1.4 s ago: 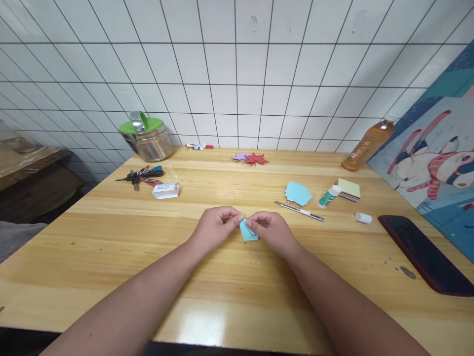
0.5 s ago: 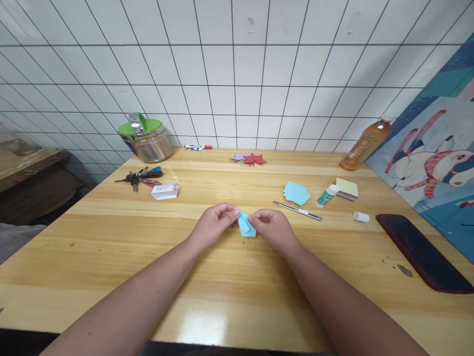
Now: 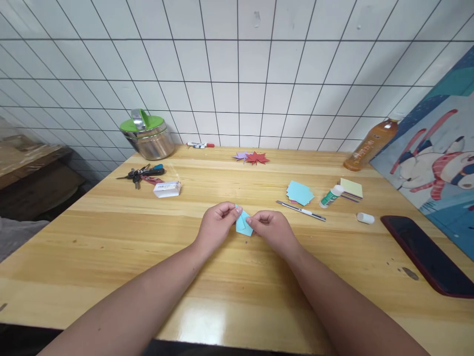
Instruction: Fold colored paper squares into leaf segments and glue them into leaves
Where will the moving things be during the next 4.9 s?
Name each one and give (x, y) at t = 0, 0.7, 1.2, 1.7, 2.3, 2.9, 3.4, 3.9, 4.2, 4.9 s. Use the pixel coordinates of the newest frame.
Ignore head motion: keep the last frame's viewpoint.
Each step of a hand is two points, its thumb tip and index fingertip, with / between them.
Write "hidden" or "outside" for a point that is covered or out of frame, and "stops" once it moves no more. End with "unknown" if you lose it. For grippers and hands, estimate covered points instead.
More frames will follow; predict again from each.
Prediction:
light blue folded paper: (244, 223) (244, 226) (246, 237) (250, 233) (243, 218) (248, 221) (250, 222) (244, 214) (250, 224) (240, 212)
left hand: (243, 208)/(242, 215) (244, 209)/(244, 216) (250, 221)/(247, 231) (256, 228)/(247, 238) (249, 213)/(250, 217) (252, 224)/(246, 233) (253, 225)/(248, 234) (250, 217)/(248, 223) (254, 228)/(246, 236) (243, 215)/(246, 217)
right hand: (247, 219)/(249, 228) (248, 220)/(248, 225) (251, 218)/(249, 219) (253, 212)/(254, 214) (251, 217)/(253, 227) (251, 216)/(251, 211) (252, 213)/(251, 210) (252, 215)/(252, 219) (253, 215)/(252, 214) (253, 226)/(242, 221)

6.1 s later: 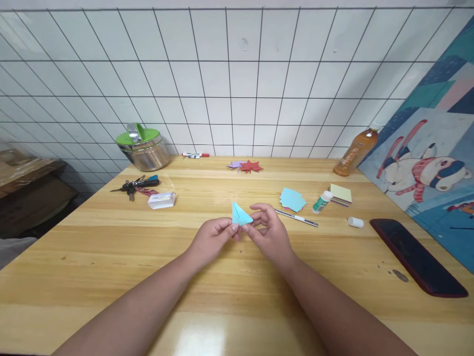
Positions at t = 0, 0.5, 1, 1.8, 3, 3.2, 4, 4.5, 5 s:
light blue folded paper: (240, 216) (240, 217) (239, 219) (241, 215) (245, 217) (244, 217) (236, 219) (237, 224) (242, 235)
left hand: (238, 226)/(238, 238) (239, 227)/(239, 239) (240, 229)/(239, 236) (239, 223)/(238, 236) (243, 229)/(242, 237) (241, 228)/(241, 237) (241, 227)/(241, 231) (240, 230)/(237, 237) (246, 236)/(238, 247)
right hand: (245, 227)/(249, 209) (245, 224)/(246, 229) (243, 226)/(247, 232) (245, 223)/(251, 228) (242, 225)/(245, 230) (244, 223)/(248, 231) (244, 224)/(243, 235) (245, 223)/(244, 228) (243, 229)/(244, 233)

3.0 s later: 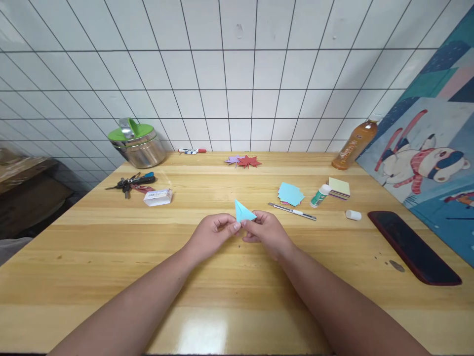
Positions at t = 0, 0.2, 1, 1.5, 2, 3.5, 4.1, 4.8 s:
light blue folded paper: (243, 213) (241, 212) (233, 215) (234, 219) (240, 231) (237, 222) stops
left hand: (241, 224)/(240, 232) (239, 224)/(239, 233) (239, 223)/(239, 227) (238, 225)/(235, 232) (243, 231)/(236, 242) (236, 220)/(234, 232) (236, 218)/(237, 229) unknown
right hand: (239, 221)/(243, 225) (242, 218)/(246, 226) (242, 220)/(241, 231) (243, 219)/(242, 223) (240, 224)/(242, 228) (255, 226)/(241, 231) (245, 228)/(241, 216) (245, 226)/(235, 212)

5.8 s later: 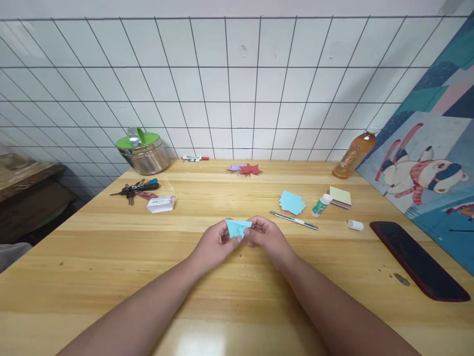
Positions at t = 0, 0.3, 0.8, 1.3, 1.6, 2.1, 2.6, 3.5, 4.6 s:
light blue folded paper: (238, 228) (242, 240) (241, 238) (240, 238) (238, 231) (241, 238) (243, 242) (242, 240) (245, 244)
left hand: (244, 237)/(242, 231) (240, 231)/(242, 228) (240, 233)/(239, 237) (241, 235)/(235, 240) (239, 228)/(233, 236) (242, 234)/(241, 238) (243, 234)/(244, 241) (241, 230)/(240, 243) (239, 236)/(239, 245)
right hand: (244, 231)/(245, 227) (247, 235)/(245, 233) (246, 237)/(242, 219) (249, 232)/(243, 235) (244, 233)/(242, 229) (248, 234)/(245, 234) (248, 233)/(240, 232) (250, 234)/(241, 225) (244, 235)/(246, 240)

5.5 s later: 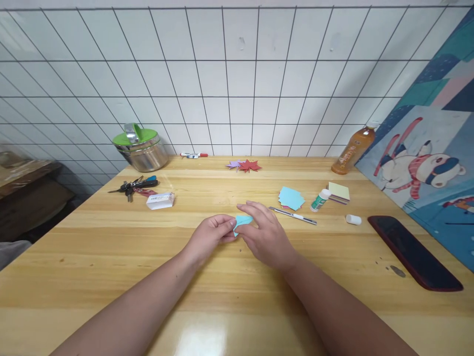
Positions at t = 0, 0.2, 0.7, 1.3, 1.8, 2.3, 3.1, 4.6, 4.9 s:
light blue folded paper: (241, 222) (241, 221) (241, 216) (245, 216) (246, 216) (247, 214) (246, 214) (258, 214) (252, 217)
left hand: (237, 221)/(239, 222) (236, 223)/(238, 222) (237, 221)/(237, 221) (245, 227)/(244, 235) (240, 224)/(246, 232) (242, 226)/(247, 230) (245, 227)/(245, 228) (244, 235)/(243, 232) (247, 229)/(246, 231)
right hand: (246, 232)/(237, 233) (248, 229)/(241, 230) (246, 228)/(241, 226) (245, 224)/(247, 226) (247, 222)/(249, 225) (248, 221)/(249, 225) (246, 220)/(251, 222) (252, 215)/(256, 220) (246, 218)/(248, 223)

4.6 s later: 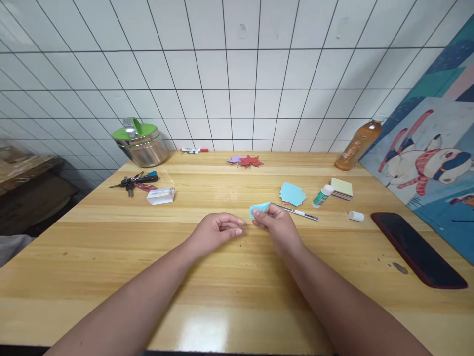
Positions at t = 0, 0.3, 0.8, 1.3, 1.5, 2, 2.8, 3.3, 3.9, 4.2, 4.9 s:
light blue folded paper: (258, 210) (252, 213) (245, 210) (241, 222) (241, 220) (241, 221) (242, 224) (243, 222) (242, 219) (240, 219) (234, 214)
left hand: (244, 230)/(243, 227) (247, 224)/(246, 226) (242, 221)/(242, 225) (240, 221)/(240, 227) (243, 225)/(243, 225) (246, 226)/(243, 230) (247, 233)/(243, 236) (243, 228)/(242, 235) (239, 224)/(238, 231) (240, 225)/(240, 226) (238, 220)/(237, 220)
right hand: (252, 210)/(256, 215) (246, 213)/(248, 218) (246, 215)/(247, 219) (243, 222)/(244, 225) (245, 221)/(246, 224) (244, 222)/(251, 226) (247, 219)/(253, 225) (247, 220)/(249, 212) (251, 225)/(244, 220) (248, 223)/(242, 223) (248, 225)/(239, 222)

